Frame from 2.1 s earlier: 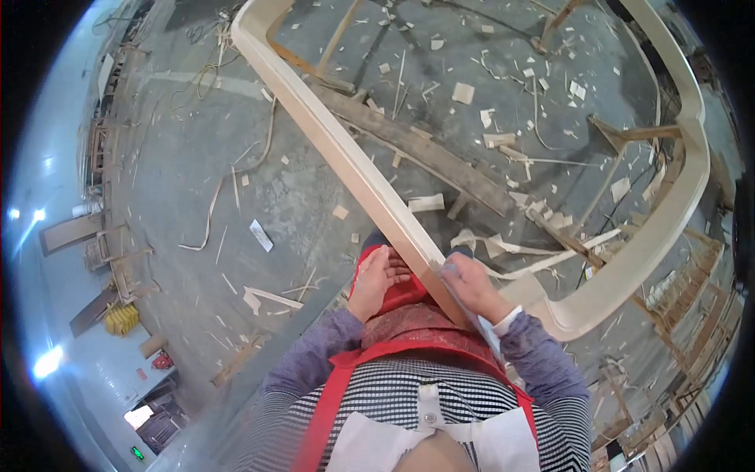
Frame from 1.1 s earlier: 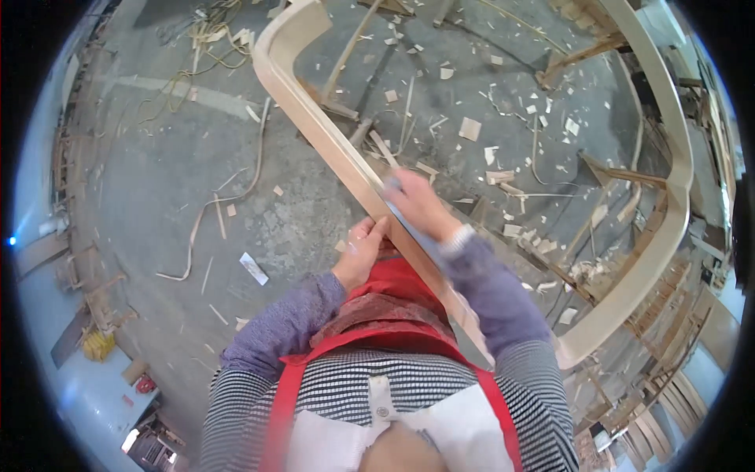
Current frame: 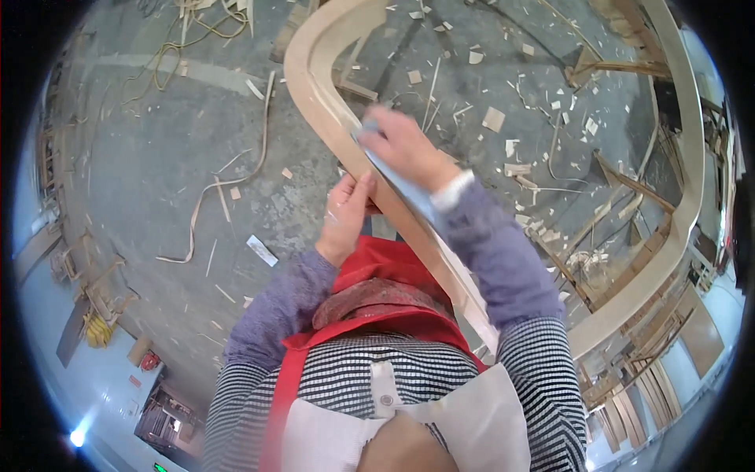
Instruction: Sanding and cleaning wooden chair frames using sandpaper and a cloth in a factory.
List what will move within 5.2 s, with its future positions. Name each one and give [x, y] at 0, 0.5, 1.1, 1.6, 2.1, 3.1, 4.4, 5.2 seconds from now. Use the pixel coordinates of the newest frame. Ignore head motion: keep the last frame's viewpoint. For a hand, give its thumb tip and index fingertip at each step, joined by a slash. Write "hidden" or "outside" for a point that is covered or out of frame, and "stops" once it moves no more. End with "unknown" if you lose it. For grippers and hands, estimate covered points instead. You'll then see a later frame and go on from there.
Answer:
light blue folded sandpaper: [403, 185] [474, 295] [502, 346] [502, 351] [495, 366] [377, 112] [365, 108] [367, 138]
left hand: [365, 174]/[379, 177] [363, 172]/[375, 171] [360, 168]/[368, 166] [361, 183]/[351, 190] [462, 318]/[475, 306] [248, 186]/[248, 178] [309, 59]/[307, 72] [307, 58]/[307, 71]
right hand: [367, 140]/[378, 134] [446, 250]/[453, 247] [473, 295]/[479, 294] [492, 326]/[499, 326] [498, 356]/[501, 335] [378, 109]/[377, 71] [351, 51]/[363, 49] [326, 88]/[338, 80]

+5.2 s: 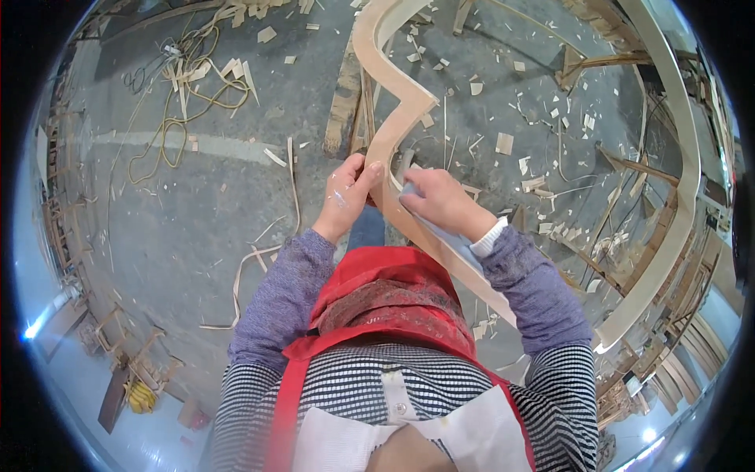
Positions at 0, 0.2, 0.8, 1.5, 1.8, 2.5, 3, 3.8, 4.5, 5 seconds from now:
light blue folded sandpaper: [446, 232] [431, 202] [428, 215] [451, 234] [423, 211] [426, 235] [453, 244] [441, 278] [417, 146] [445, 196]
left hand: [378, 166]/[378, 176] [377, 164]/[377, 174] [376, 164]/[376, 174] [376, 164]/[377, 172] [373, 165]/[376, 173] [372, 165]/[373, 172] [360, 160]/[369, 167] [444, 299]/[443, 297] [346, 177]/[347, 174] [367, 159]/[360, 152]
right hand: [401, 192]/[407, 181] [394, 168]/[400, 155] [399, 157]/[405, 146] [413, 203]/[415, 192] [394, 165]/[397, 154] [394, 175]/[394, 167] [423, 204]/[427, 197] [433, 273]/[428, 221] [416, 183]/[415, 152] [415, 160]/[414, 130]

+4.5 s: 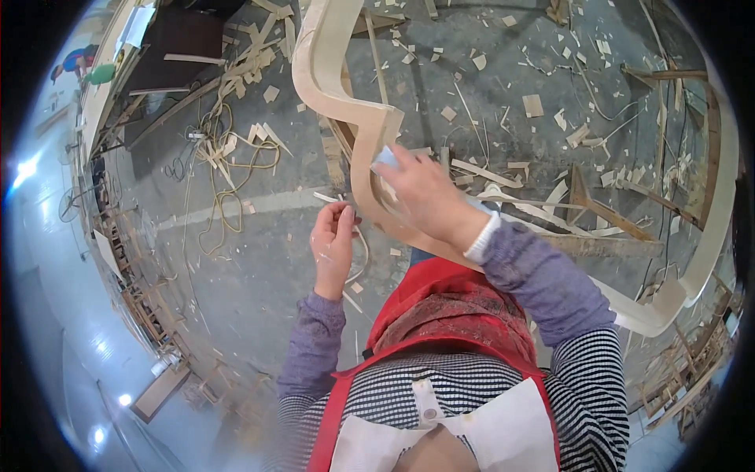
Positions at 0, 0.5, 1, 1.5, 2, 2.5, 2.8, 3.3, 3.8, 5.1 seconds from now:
light blue folded sandpaper: [389, 162] [446, 196] [434, 217] [442, 221] [426, 218] [429, 228] [438, 229] [420, 179] [464, 174] [383, 195]
left hand: [347, 211]/[350, 207] [356, 189]/[353, 184] [355, 169]/[354, 177] [363, 167]/[367, 175] [371, 163]/[368, 169] [370, 164]/[368, 171] [370, 163]/[368, 171] [369, 168]/[367, 177] [369, 172]/[367, 179] [364, 173]/[362, 182]
right hand: [404, 196]/[389, 168] [400, 173]/[392, 143] [392, 183]/[403, 163] [389, 198]/[395, 183] [385, 165]/[397, 163] [387, 178]/[399, 175] [397, 183]/[407, 176] [407, 112]/[422, 113] [414, 115]/[426, 101] [395, 123]/[401, 126]

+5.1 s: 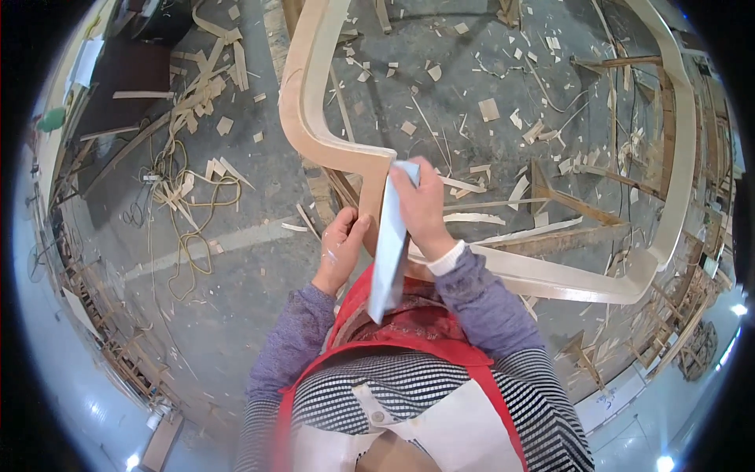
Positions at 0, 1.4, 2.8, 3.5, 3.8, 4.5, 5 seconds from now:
light blue folded sandpaper: [390, 240] [439, 200] [356, 299] [396, 283] [394, 273] [401, 210] [351, 156]
left hand: [366, 218]/[363, 226] [365, 223]/[366, 226] [396, 156]/[393, 145] [362, 176]/[379, 151] [363, 178]/[381, 148] [337, 179]/[358, 145] [269, 130]/[270, 116]
right hand: [394, 167]/[397, 167] [381, 155]/[382, 142] [344, 280]/[350, 267] [386, 224]/[388, 219] [394, 198]/[398, 192] [391, 220]/[395, 217] [347, 100]/[363, 106]

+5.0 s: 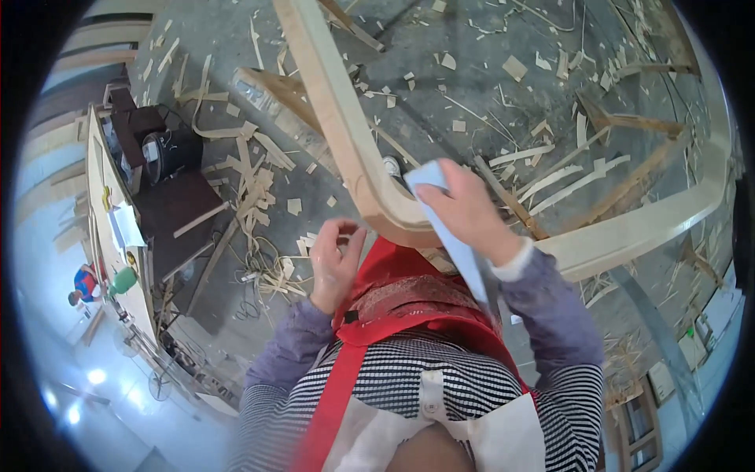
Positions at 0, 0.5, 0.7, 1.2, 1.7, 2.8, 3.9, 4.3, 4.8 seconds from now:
light blue folded sandpaper: [453, 236] [430, 242] [437, 254] [445, 253] [416, 241] hidden [484, 225] [493, 272] [483, 233]
left hand: [367, 241]/[359, 229] [362, 198]/[356, 199] [354, 195]/[354, 196] [350, 229]/[348, 230] [375, 207]/[381, 203] [373, 209]/[379, 205] [486, 294]/[489, 303] [468, 320]/[464, 313] [433, 282]/[430, 289]
right hand: [422, 189]/[436, 181] [413, 228]/[418, 216] [396, 204]/[402, 193] [399, 207]/[410, 201] [388, 198]/[403, 194] [433, 223]/[440, 215] [526, 234]/[526, 184] [499, 291]/[494, 266] [481, 250]/[471, 228]

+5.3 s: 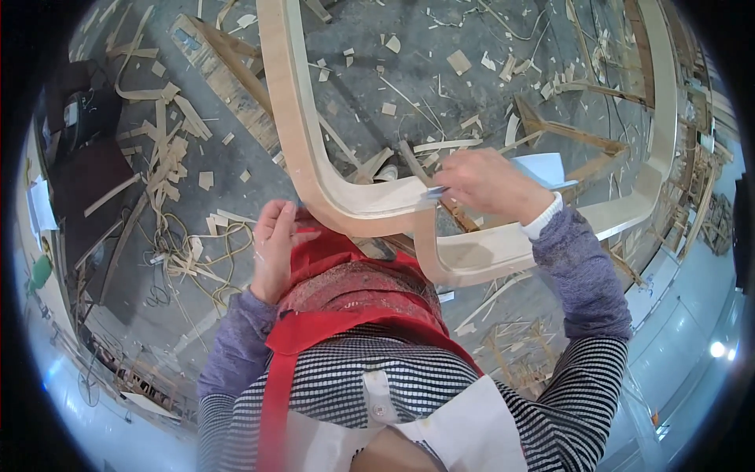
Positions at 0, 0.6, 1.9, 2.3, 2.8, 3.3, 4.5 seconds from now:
light blue folded sandpaper: [525, 172] [486, 185] [308, 10] [328, 150] [327, 55] hidden outside
left hand: [293, 201]/[299, 206] [316, 205]/[320, 200] [300, 137]/[305, 134] [305, 133]/[315, 131] outside/[256, 3] outside outside
right hand: [448, 196]/[447, 185] [406, 212]/[403, 202] outside [316, 101]/[324, 99] outside outside outside

